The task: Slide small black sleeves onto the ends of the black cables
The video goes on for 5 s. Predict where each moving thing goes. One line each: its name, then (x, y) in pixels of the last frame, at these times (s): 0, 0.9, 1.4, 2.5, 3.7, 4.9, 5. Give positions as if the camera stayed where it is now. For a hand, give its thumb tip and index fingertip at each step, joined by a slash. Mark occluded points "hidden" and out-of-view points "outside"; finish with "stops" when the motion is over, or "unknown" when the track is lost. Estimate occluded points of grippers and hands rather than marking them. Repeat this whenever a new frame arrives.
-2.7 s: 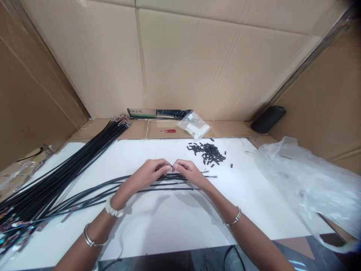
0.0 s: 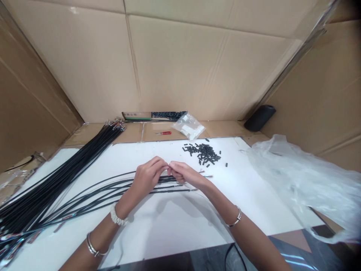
right hand: (172, 163)/(171, 174) (173, 166)/(167, 171) (171, 164)/(173, 164) (171, 165)/(170, 165) (171, 166)/(169, 166) (172, 170)/(172, 168) (173, 170)/(172, 168)

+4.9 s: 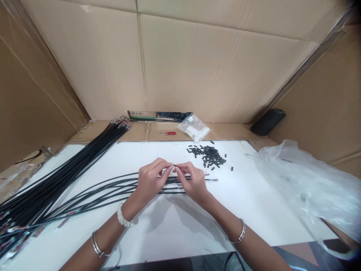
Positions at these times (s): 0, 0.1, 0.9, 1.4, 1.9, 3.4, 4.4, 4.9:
left hand: (171, 169)/(173, 167) (171, 169)/(173, 168) (174, 174)/(173, 161) (165, 168)/(166, 176) (167, 171)/(167, 177) (174, 183)/(172, 186) (126, 155)/(120, 150) (120, 154)/(111, 149)
right hand: (178, 171)/(177, 169) (178, 171)/(177, 169) (176, 169)/(173, 168) (179, 165)/(177, 166) (175, 169)/(174, 174) (203, 153)/(202, 161) (211, 159)/(208, 160) (207, 160)/(204, 159)

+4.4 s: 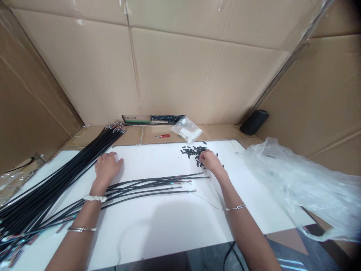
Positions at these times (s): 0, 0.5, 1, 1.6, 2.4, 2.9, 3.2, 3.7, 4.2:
black cable: hidden hidden (76, 181) (75, 183) (92, 196) (99, 192) (101, 192) (102, 189) (102, 184)
small black sleeve: hidden hidden hidden hidden hidden (189, 157) (185, 155) (175, 162) (172, 164)
left hand: (121, 159)/(115, 154) (115, 158)/(106, 154) (109, 157)/(103, 154) (113, 150)/(110, 151) (156, 166)/(159, 162) (170, 163)/(172, 165) (170, 161)/(171, 164) (167, 163)/(169, 166) (168, 167)/(168, 167)
right hand: (203, 158)/(201, 160) (200, 160)/(197, 159) (198, 159)/(195, 158) (196, 157)/(193, 155) (196, 161)/(193, 162) (191, 159)/(188, 160) (185, 154)/(185, 154) (176, 161)/(174, 162) (171, 163)/(174, 170)

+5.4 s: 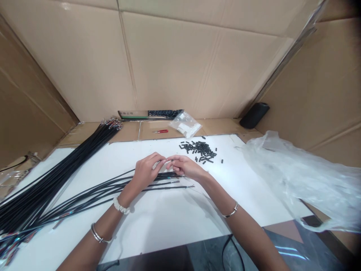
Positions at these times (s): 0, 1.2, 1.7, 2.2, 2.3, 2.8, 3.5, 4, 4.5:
left hand: (164, 161)/(166, 163) (164, 161)/(165, 164) (162, 163)/(165, 164) (161, 164)/(162, 167) (161, 164)/(162, 167) (162, 164)/(161, 167) (163, 164)/(161, 169) (163, 164)/(162, 170) (160, 168)/(161, 171)

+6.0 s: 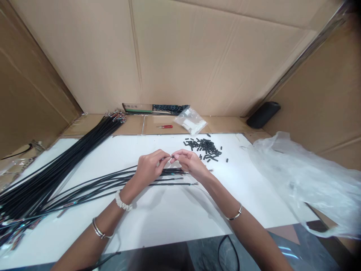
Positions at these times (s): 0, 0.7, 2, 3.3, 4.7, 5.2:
black cable: (100, 176) (100, 176) (94, 182) stops
small black sleeve: (173, 156) (172, 156) (165, 163) (167, 162) stops
left hand: (168, 158)/(170, 160) (167, 159)/(168, 161) (163, 164)/(159, 170) (165, 163)/(162, 168) (166, 164)/(166, 168) (167, 164)/(166, 168)
right hand: (176, 156)/(174, 157) (175, 156)/(173, 157) (169, 162)/(168, 167) (171, 162)/(171, 169) (170, 161)/(171, 170) (172, 162)/(170, 164)

